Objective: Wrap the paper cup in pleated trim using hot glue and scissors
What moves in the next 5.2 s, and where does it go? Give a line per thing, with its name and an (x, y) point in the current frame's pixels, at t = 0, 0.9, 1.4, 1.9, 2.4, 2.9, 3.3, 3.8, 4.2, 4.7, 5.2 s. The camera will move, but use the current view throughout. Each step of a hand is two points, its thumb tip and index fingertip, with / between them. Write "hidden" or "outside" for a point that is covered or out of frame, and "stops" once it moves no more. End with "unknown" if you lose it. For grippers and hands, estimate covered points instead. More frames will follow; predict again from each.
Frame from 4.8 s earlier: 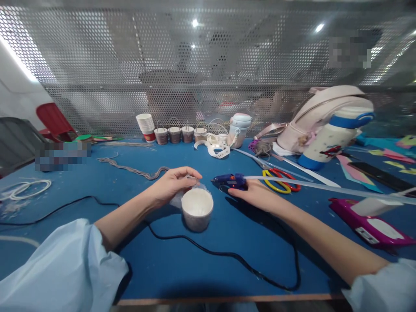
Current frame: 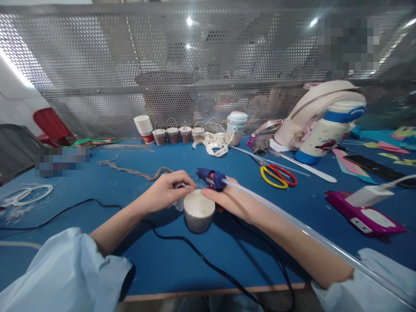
blue hot glue gun: (213, 179) (222, 220) (214, 224) (214, 227) (213, 228) (213, 229) (212, 232) (209, 234) (212, 232) (209, 233) (209, 235)
twine-wrapped paper cup: (199, 211) (195, 212) (194, 213) (194, 215) (195, 215) (195, 215) (194, 216) stops
right hand: (205, 191)/(213, 196) (227, 223)/(228, 230) (220, 224)/(224, 225) (223, 228)/(225, 229) (224, 229)/(226, 230) (229, 232)/(226, 231) (224, 232)/(224, 232) (223, 236)/(222, 234) (220, 235)/(222, 233) (220, 237)/(221, 236) (217, 237)/(220, 236)

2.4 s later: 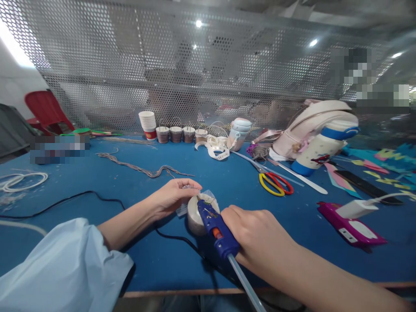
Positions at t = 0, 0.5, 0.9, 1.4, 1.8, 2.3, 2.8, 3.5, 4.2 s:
blue hot glue gun: (216, 229) (216, 230) (214, 233) (212, 234) (215, 233) (213, 234) stops
right hand: (227, 231)/(229, 232) (232, 234)/(229, 233) (226, 234)/(226, 234) (225, 237)/(224, 235) (223, 236)/(225, 235) (222, 238)/(224, 237) (220, 238)/(222, 237) (228, 241)/(223, 238) (221, 238)/(219, 233)

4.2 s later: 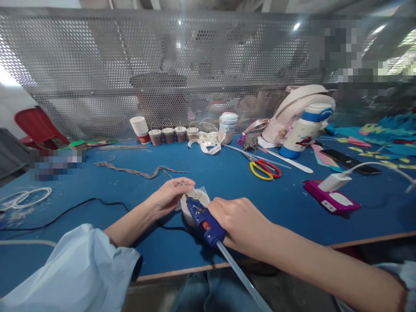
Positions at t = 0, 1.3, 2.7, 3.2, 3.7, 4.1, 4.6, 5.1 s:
blue hot glue gun: (206, 222) (206, 221) (222, 182) (193, 178) (188, 179) (193, 182) (199, 184) (193, 184)
twine-wrapped paper cup: (193, 209) (193, 209) (192, 208) (196, 209) (195, 210) (193, 217) (193, 218) (193, 221)
sheer white pleated trim: (182, 196) (183, 194) (180, 193) (178, 196) (175, 202) (176, 202) (181, 199) (177, 202)
left hand: (197, 187)/(193, 185) (197, 188)/(194, 185) (185, 190)/(183, 189) (183, 195)/(185, 196) (181, 201)/(187, 202) (178, 199)/(187, 200) (184, 200)/(188, 201) (182, 201)/(186, 200)
right hand: (214, 222)/(213, 218) (216, 224)/(215, 219) (213, 189)/(221, 197) (191, 197)/(192, 186) (189, 195)/(191, 188) (193, 197)/(197, 190) (193, 202)/(200, 192) (189, 201)/(196, 192)

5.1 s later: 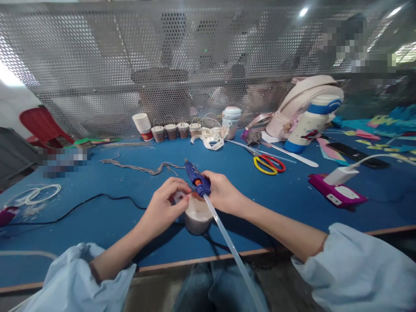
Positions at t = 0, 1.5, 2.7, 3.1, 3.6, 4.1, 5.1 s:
blue hot glue gun: (198, 179) (213, 181) (241, 185) (226, 221) (221, 234) (216, 239) (212, 237)
sheer white pleated trim: (183, 197) (184, 197) (189, 192) (192, 190) (186, 197) (184, 200) (181, 204)
left hand: (187, 196)/(191, 195) (187, 197)/(190, 194) (197, 187)/(193, 187) (198, 188)/(195, 185) (191, 192)/(193, 195) (190, 196)/(187, 197) (199, 194)/(194, 193)
right hand: (194, 196)/(201, 188) (199, 198)/(205, 190) (225, 193)/(223, 192) (227, 230)/(223, 228) (229, 233)/(218, 235) (229, 240)/(217, 241) (222, 240)/(219, 240)

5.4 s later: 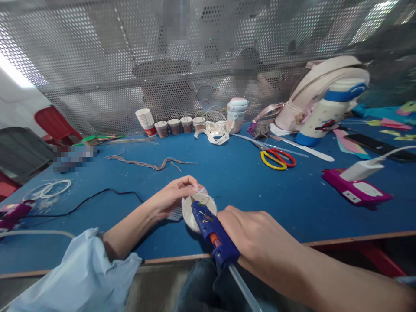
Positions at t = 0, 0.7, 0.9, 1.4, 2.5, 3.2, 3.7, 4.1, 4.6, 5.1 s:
blue hot glue gun: (214, 234) (213, 234) (213, 233) (213, 231) (211, 230) (212, 230) (248, 210) (225, 178) (209, 177) (209, 177)
sheer white pleated trim: (181, 204) (182, 203) (180, 203) (181, 203) (180, 204) (179, 205) (180, 203) (183, 191) stops
left hand: (201, 189)/(196, 189) (201, 188)/(196, 188) (201, 188)/(196, 188) (200, 188)/(195, 188) (201, 189)/(195, 188) (200, 189)/(196, 189) (198, 187)/(193, 186) (188, 188)/(183, 187) (188, 193)/(182, 193) (186, 194)/(182, 193)
right hand: (234, 232)/(226, 237) (234, 229)/(227, 238) (221, 227)/(224, 234) (231, 225)/(227, 235) (226, 227)/(225, 232) (223, 228)/(224, 233) (233, 216)/(234, 214) (214, 186)/(220, 189) (207, 194)/(210, 189) (204, 192)/(210, 185)

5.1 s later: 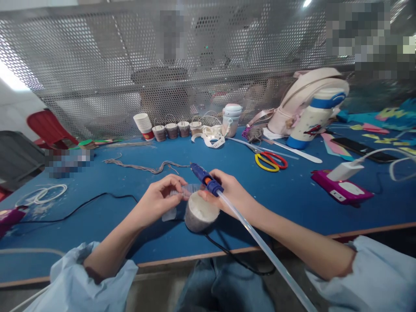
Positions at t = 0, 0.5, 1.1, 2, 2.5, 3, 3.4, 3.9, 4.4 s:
blue hot glue gun: (207, 179) (200, 181) (206, 180) (208, 178) (220, 178) (218, 179) (243, 182) (220, 224) (213, 219)
sheer white pleated trim: (183, 193) (180, 197) (185, 192) (185, 194) (186, 192) (184, 197) (188, 192) stops
left hand: (185, 196)/(181, 195) (184, 197)/(182, 196) (189, 193)/(191, 193) (195, 196)/(193, 190) (191, 191)/(195, 188) (204, 185)/(202, 182) (206, 181)/(200, 176) stops
right hand: (201, 193)/(208, 187) (198, 195)/(202, 187) (206, 191)/(209, 185) (200, 191)/(208, 186) (210, 188)/(213, 186) (209, 189)/(212, 187) (228, 188)/(229, 191) (231, 227)/(226, 223) (234, 216)/(226, 216)

